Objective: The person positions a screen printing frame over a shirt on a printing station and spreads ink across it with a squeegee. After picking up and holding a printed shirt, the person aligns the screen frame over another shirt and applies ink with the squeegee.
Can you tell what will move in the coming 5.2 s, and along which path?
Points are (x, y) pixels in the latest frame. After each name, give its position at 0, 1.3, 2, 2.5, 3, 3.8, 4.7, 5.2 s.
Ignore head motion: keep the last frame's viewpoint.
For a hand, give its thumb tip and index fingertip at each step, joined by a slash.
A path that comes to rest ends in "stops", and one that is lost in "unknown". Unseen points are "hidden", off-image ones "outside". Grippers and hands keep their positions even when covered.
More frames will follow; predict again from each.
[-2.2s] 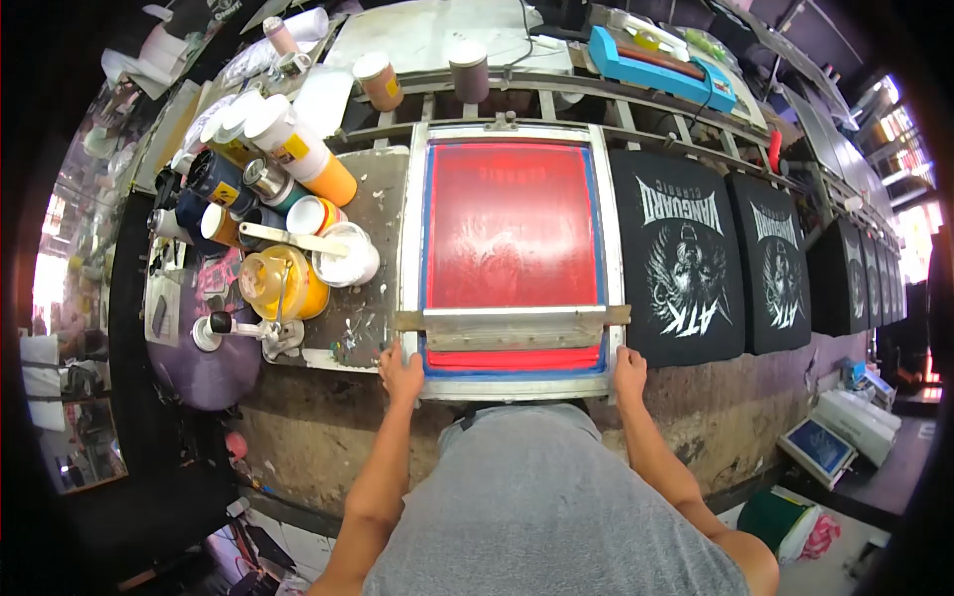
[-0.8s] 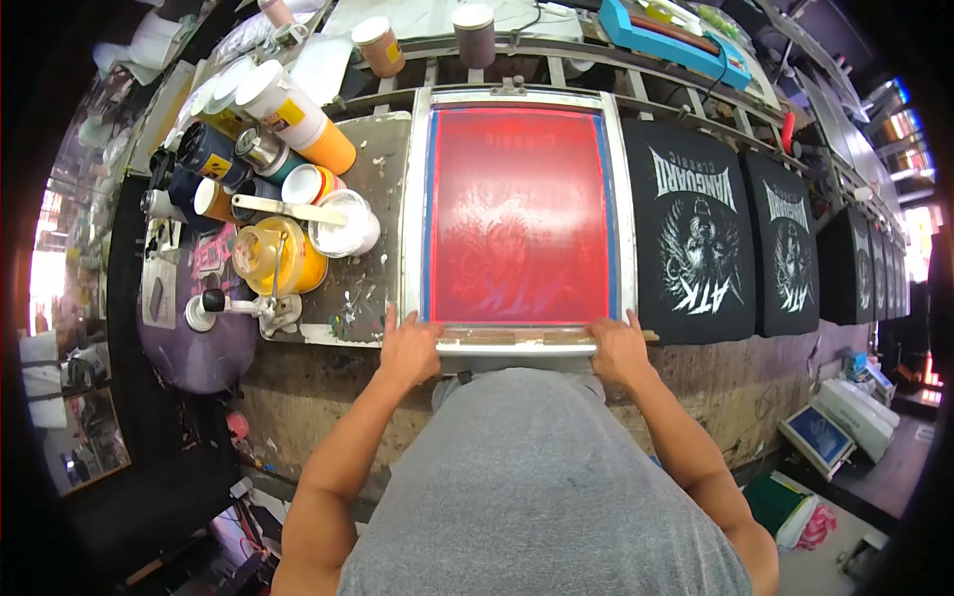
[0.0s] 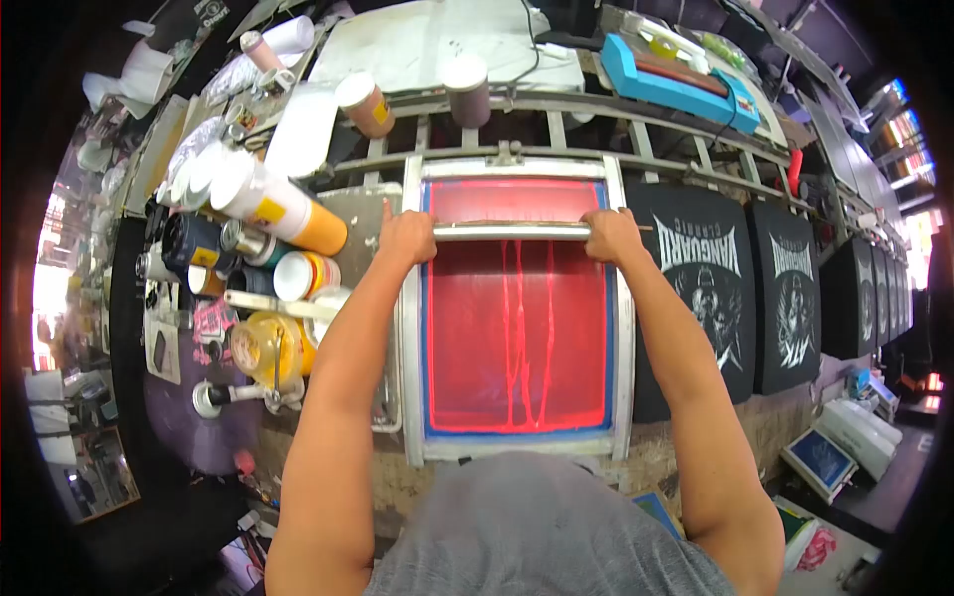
aluminum screen printing frame with red mesh: (516, 305) (516, 305) (516, 305) (516, 305) (519, 309) (524, 302) (689, 307) (692, 306)
metal squeegee with wooden bar: (511, 231) (516, 300) (518, 400) (517, 403) (518, 386) (526, 395) (702, 373) (702, 371)
left hand: (421, 238)/(429, 227) (428, 304)/(436, 286) (429, 409)/(437, 391) (446, 429)/(433, 397) (417, 437)/(394, 418) (409, 428)/(414, 430) (628, 423)/(612, 421) (645, 425)/(619, 407)
right hand: (596, 237)/(588, 223) (590, 316)/(590, 289) (588, 413)/(589, 386) (586, 420)/(591, 392) (625, 422)/(637, 424) (642, 417)/(629, 415) (767, 387)/(756, 385) (771, 384)/(760, 385)

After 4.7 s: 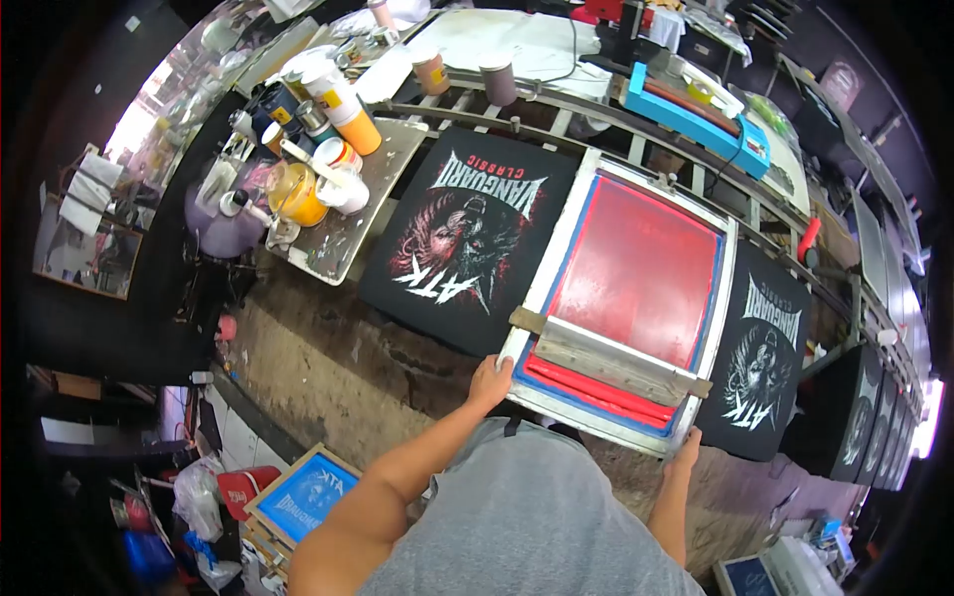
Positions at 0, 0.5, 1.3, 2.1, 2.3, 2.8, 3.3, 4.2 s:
left hand: (507, 355)/(499, 355) (522, 364)/(507, 337) (484, 461)/(472, 458) (569, 571)/(567, 569) (583, 590)/(585, 588) (611, 590)/(612, 589) (582, 595)/(583, 593) (567, 582)/(564, 582)
right hand: (692, 422)/(682, 417) (696, 417)/(687, 418) (631, 422)/(633, 419) (605, 485)/(603, 479) (613, 481)/(613, 482) (626, 477)/(623, 470) (607, 456)/(610, 456) (553, 438)/(559, 439)

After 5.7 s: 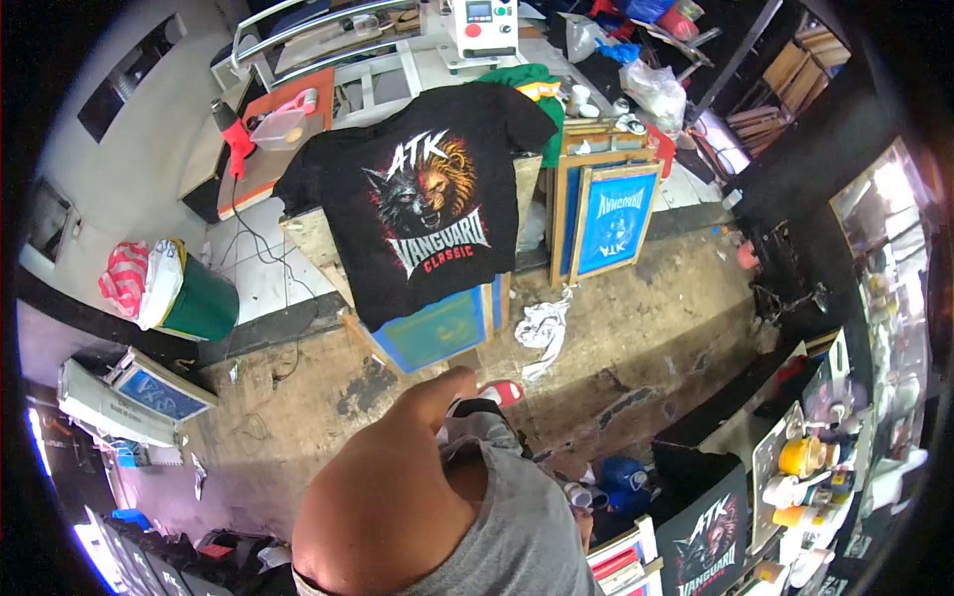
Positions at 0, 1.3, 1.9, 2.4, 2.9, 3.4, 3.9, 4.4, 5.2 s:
aluminum screen printing frame with red mesh: (626, 574) (626, 574) outside outside stops
metal squeegee with wooden bar: (626, 578) (626, 578) (626, 578) (626, 578) (626, 578) (572, 572) (570, 568) (574, 571) outside
left hand: (471, 390)/(466, 385) (658, 449)/(649, 445) (648, 538)/(642, 524) (647, 538)/(644, 521) (659, 553)/(665, 553) (644, 568)/(639, 576) (647, 562)/(638, 570) (649, 567)/(642, 570) outside
right hand: (566, 502)/(565, 500) (458, 539)/(448, 533) (478, 594)/(477, 584) (482, 595)/(476, 586) outside outside outside outside outside

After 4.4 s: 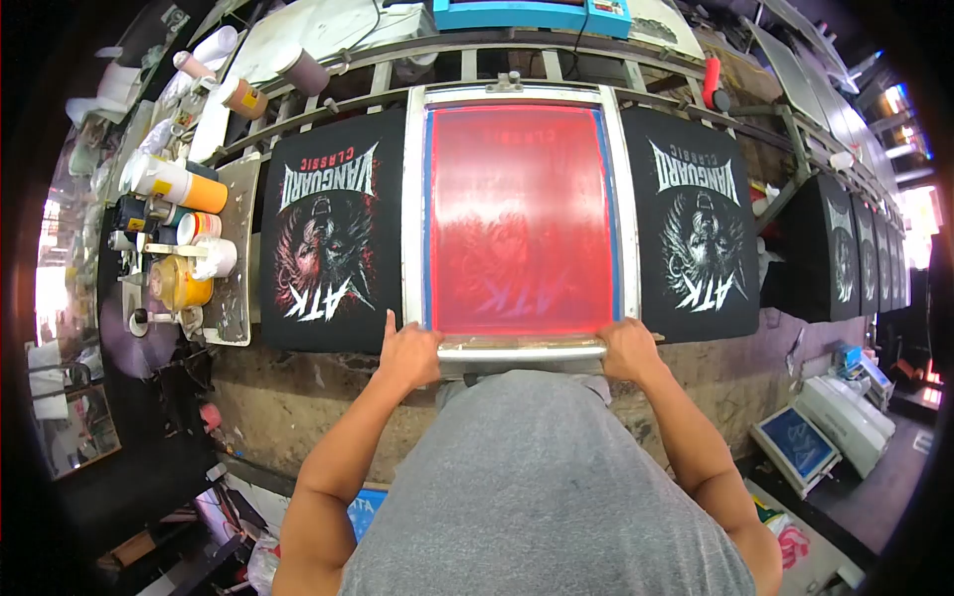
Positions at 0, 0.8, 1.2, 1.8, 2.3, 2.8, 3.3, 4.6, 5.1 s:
metal squeegee with wooden bar: (520, 350) (517, 198) (510, 107) (516, 168) (521, 268) (522, 356) (515, 118) (523, 314) (522, 256)
left hand: (426, 349)/(435, 338) (423, 198)/(430, 187) (427, 107)/(433, 100) (430, 164)/(430, 159) (427, 269)/(432, 256) (428, 356)/(436, 341) (430, 118)/(437, 112) (429, 318)/(436, 306) (422, 261)/(428, 250)
right hand: (612, 346)/(601, 334) (606, 197)/(598, 186) (588, 109)/(584, 102) (592, 171)/(591, 157) (603, 271)/(598, 253) (605, 347)/(601, 335) (594, 121)/(589, 114) (608, 309)/(601, 297) (614, 262)/(605, 246)

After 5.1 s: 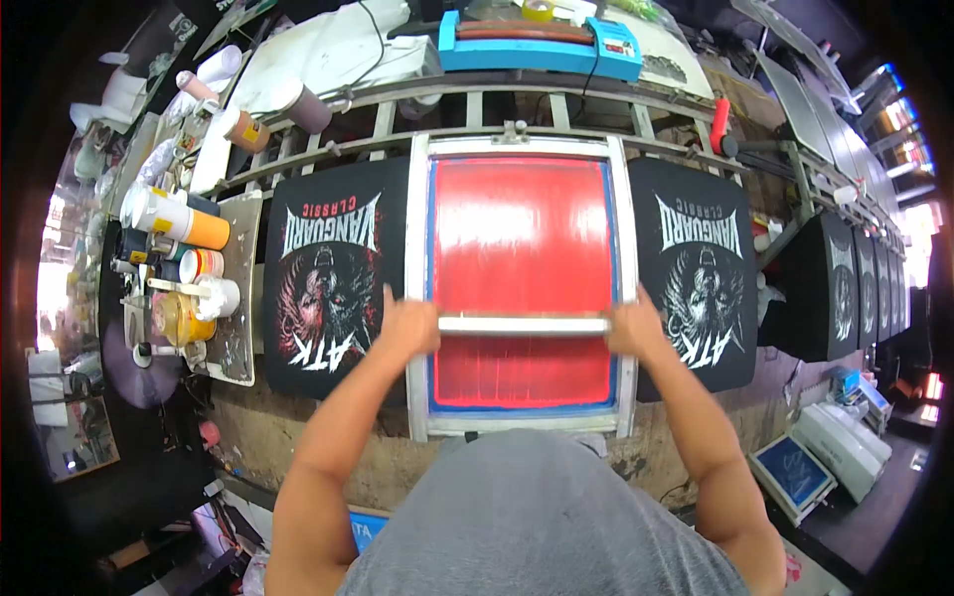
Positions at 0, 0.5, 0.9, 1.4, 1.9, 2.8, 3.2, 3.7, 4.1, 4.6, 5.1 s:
aluminum screen printing frame with red mesh: (520, 282) (520, 282) (520, 282) (520, 282) (520, 282) (520, 282) (523, 278) (523, 278) (660, 283) (689, 284) (697, 285)
metal squeegee with wooden bar: (523, 323) (520, 156) (522, 200) (524, 283) (524, 370) (523, 370) (523, 370) (528, 371) (671, 377) (707, 360) (710, 355)
left hand: (425, 329)/(431, 317) (437, 161)/(443, 153) (434, 201)/(441, 193) (432, 286)/(441, 269) (432, 374)/(441, 356) (428, 402)/(404, 376) (427, 416)/(407, 398) (404, 398)/(418, 400) (565, 408)/(562, 407) (627, 399)/(613, 402) (639, 396)/(617, 396)
right hand: (613, 332)/(606, 314) (600, 167)/(595, 157) (598, 214)/(594, 195) (600, 299)/(600, 274) (600, 380)/(598, 356) (636, 380)/(652, 369) (629, 395)/(626, 395) (642, 388)/(624, 393) (747, 390)/(731, 389) (766, 371)/(752, 372) (771, 369)/(757, 368)

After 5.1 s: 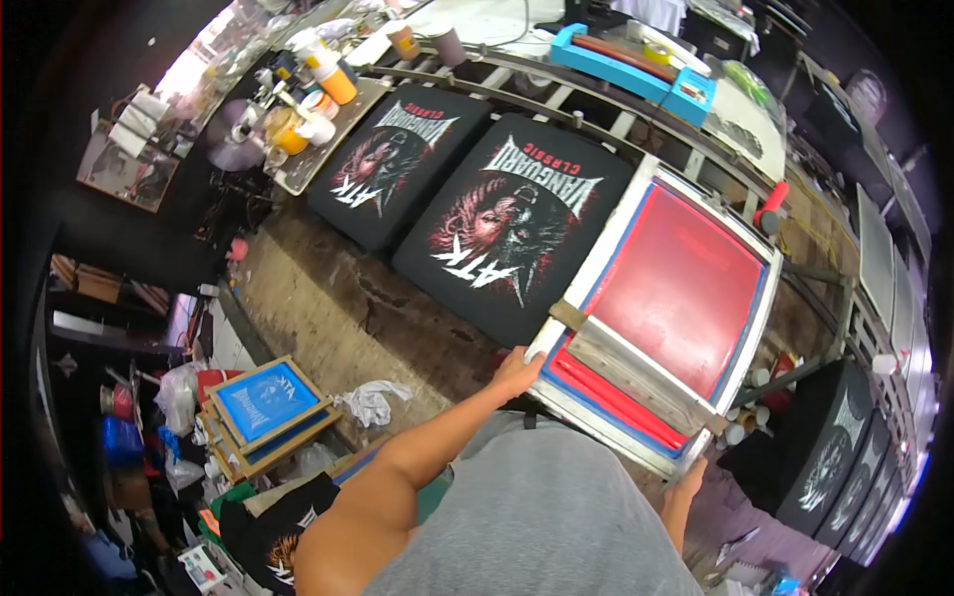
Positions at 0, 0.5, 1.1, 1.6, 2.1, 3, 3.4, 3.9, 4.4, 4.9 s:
left hand: (541, 352)/(527, 350) (550, 363)/(533, 330) (527, 345)/(524, 329) (420, 399)/(417, 393) (390, 340)/(393, 333) (387, 336)/(391, 327) (377, 367)/(380, 363) stops
right hand: (703, 453)/(690, 447) (699, 448)/(687, 444) (710, 461)/(695, 460) (619, 494)/(615, 497) (556, 462)/(556, 465) (505, 467)/(508, 471) (500, 477)/(503, 481) (499, 469)/(502, 473) (496, 482)/(496, 485) (498, 479)/(501, 482)

